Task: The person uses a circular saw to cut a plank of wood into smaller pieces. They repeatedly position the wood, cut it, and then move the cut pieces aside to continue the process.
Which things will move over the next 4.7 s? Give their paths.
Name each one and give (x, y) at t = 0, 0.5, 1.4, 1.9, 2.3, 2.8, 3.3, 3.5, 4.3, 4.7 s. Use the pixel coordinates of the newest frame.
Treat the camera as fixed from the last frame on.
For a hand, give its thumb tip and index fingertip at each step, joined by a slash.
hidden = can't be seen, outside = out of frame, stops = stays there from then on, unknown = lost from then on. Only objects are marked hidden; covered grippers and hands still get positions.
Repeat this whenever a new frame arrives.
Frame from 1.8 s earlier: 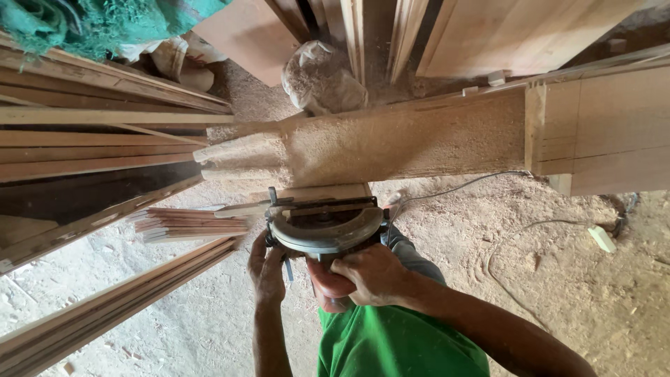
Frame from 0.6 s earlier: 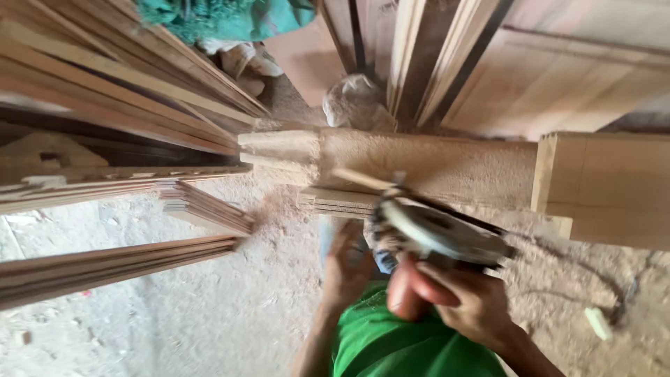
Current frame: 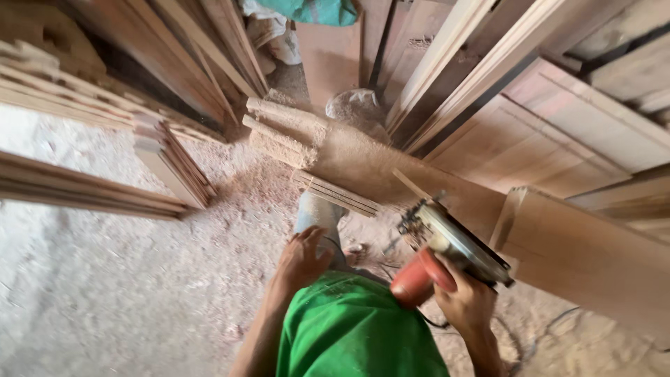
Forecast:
circular saw with red handle: (444, 254) (433, 175) (452, 191) stops
wide wooden plank with slotted, notched ends: (336, 194) (336, 194) (336, 194) (336, 194) (336, 194) (325, 196) (332, 223) (325, 238) (292, 245) (293, 249)
left hand: (329, 250)/(324, 229) (328, 259)/(320, 238) (338, 265)/(333, 243) (356, 268)/(357, 244) (342, 277)/(340, 255) (324, 273)/(319, 256) (344, 222)/(367, 221) (343, 219)/(366, 216) (317, 212)/(338, 211) (317, 216)/(335, 218)
right hand: (438, 278)/(439, 255) (437, 189)/(429, 168) (446, 241)/(477, 224) (420, 293)/(424, 275) (370, 228)/(379, 202) (318, 203)/(312, 176) (366, 271)/(371, 240) (400, 307)/(403, 268) (402, 310)/(401, 279) (397, 313)/(399, 283)

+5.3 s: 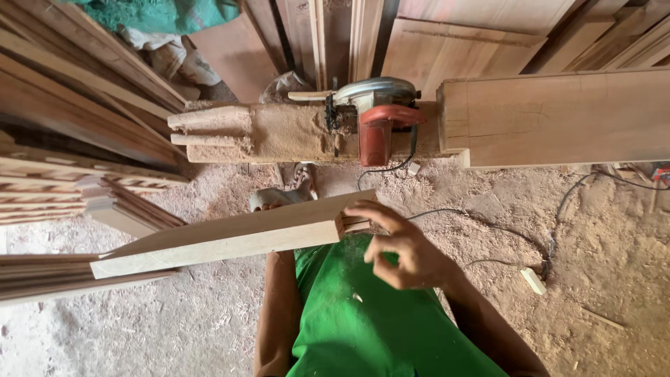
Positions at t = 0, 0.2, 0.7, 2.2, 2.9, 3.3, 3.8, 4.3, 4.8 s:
wide wooden plank with slotted, notched ends: (239, 234) (229, 238) (246, 235) (226, 228) (240, 203) (220, 244) (225, 275) (238, 258) (247, 251)
left hand: (259, 198)/(269, 193) (252, 201)/(262, 196) (254, 204)/(261, 205) (183, 212)/(204, 202) (145, 206)/(165, 189) (238, 238)/(257, 228) (231, 228)/(244, 220) (249, 238)/(256, 229) (254, 225)/(258, 219)
right hand: (375, 259)/(375, 260) (376, 224)/(368, 201) (356, 238)/(364, 206) (277, 232)/(270, 206) (271, 217)/(270, 185) (191, 304)/(152, 263) (340, 226)/(323, 217) (348, 237)/(335, 206) (358, 237)/(349, 205)

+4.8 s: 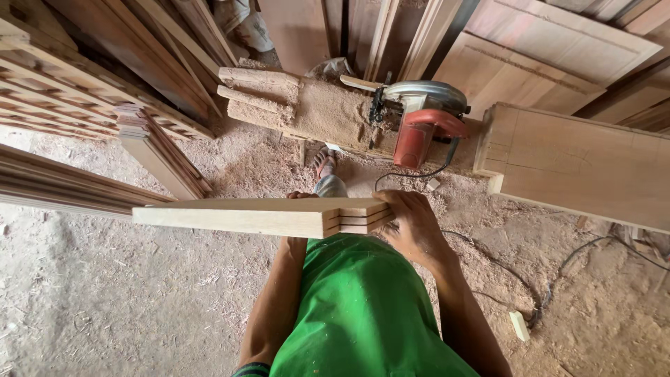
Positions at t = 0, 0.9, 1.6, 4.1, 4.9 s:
wide wooden plank with slotted, notched ends: (264, 215) (216, 220) (222, 211) hidden (146, 172)
left hand: (278, 191)/(284, 186) (217, 197)/(247, 170) (172, 201)/(202, 195) (157, 102)/(168, 106) (201, 207)/(201, 215)
right hand: (376, 230)/(377, 196) (239, 236)/(229, 202) (195, 220)/(181, 206) (288, 202)/(296, 204) (318, 250)/(327, 249)

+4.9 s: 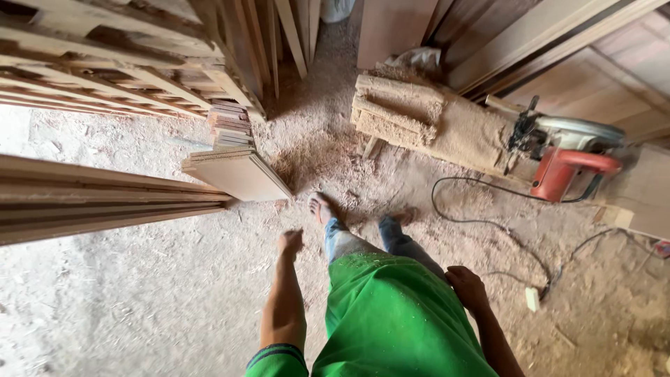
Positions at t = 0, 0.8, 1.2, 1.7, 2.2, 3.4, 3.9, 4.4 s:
wide wooden plank with slotted, notched ends: (239, 174) (244, 185) (247, 201) (249, 202) (249, 205) (243, 213) (241, 212) (246, 195)
left hand: (304, 215)/(300, 222) (255, 181)/(235, 156) (258, 212)/(239, 187) (257, 218)/(238, 190) (258, 221)/(239, 194) (247, 236)/(228, 213) (251, 235)/(228, 205) (243, 201)/(232, 149)
right hand: (443, 267)/(444, 264) (444, 295)/(447, 294) (445, 300)/(447, 298) (445, 301)/(446, 300) (443, 302)/(444, 300) (439, 297)/(440, 295) (438, 294)/(440, 292) (442, 301)/(444, 299)

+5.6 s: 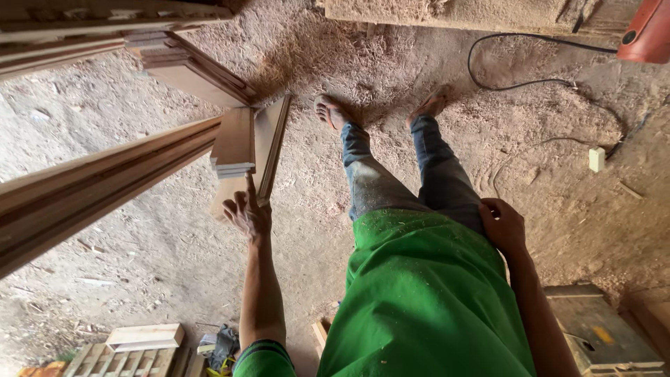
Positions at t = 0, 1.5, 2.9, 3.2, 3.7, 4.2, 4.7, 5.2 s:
wide wooden plank with slotted, notched ends: (262, 159) (243, 111) (208, 101) stops
wide notched wooden plank with pencil lines: hidden hidden outside outside outside outside outside (516, 185)
bunch of short narrow wooden boards: (234, 143) (190, 91) hidden hidden hidden hidden hidden hidden
left hand: (262, 184)/(243, 163) (235, 103)/(234, 72) (459, 102)/(444, 89) (549, 78)/(533, 62) (500, 112)/(487, 101) (574, 101)/(559, 84) (554, 172)/(557, 159) (490, 217)/(485, 208)
right hand: (481, 205)/(483, 200) (470, 189)/(472, 182) outside outside outside outside (646, 212)/(596, 192) (533, 210)/(504, 200)

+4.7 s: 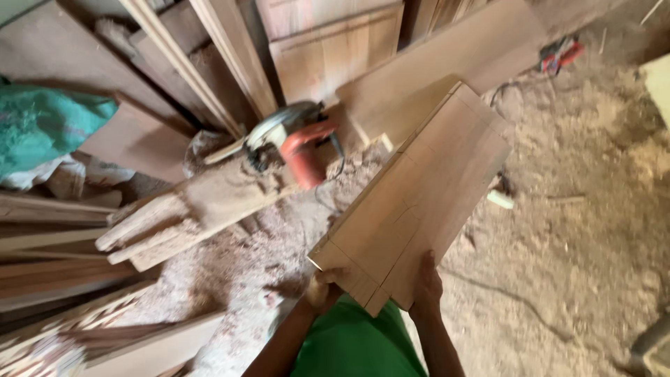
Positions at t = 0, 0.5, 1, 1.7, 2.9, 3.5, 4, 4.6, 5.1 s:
circular saw with red handle: (295, 142) (295, 142) (295, 142) (295, 142) (285, 139) (307, 215) (296, 221) (281, 229) (256, 249)
wide notched wooden plank with pencil lines: (414, 199) (316, 302) (240, 282) (234, 233) (210, 231) (188, 244) stops
left hand: (343, 272)/(351, 259) (298, 337)/(306, 330) (252, 297)/(270, 290) (226, 214)/(230, 223) (202, 223)/(213, 227) (267, 241)/(242, 237) (260, 243)/(237, 234) (242, 256)/(227, 242) (219, 270)/(210, 260)
right hand: (433, 254)/(418, 256) (363, 304)/(352, 307) (287, 266)/(287, 278) (321, 146)/(324, 135) (290, 154)/(277, 143) (317, 221)/(303, 215) (316, 231)/(304, 222) (301, 241)/(293, 234) (263, 264)/(252, 262)

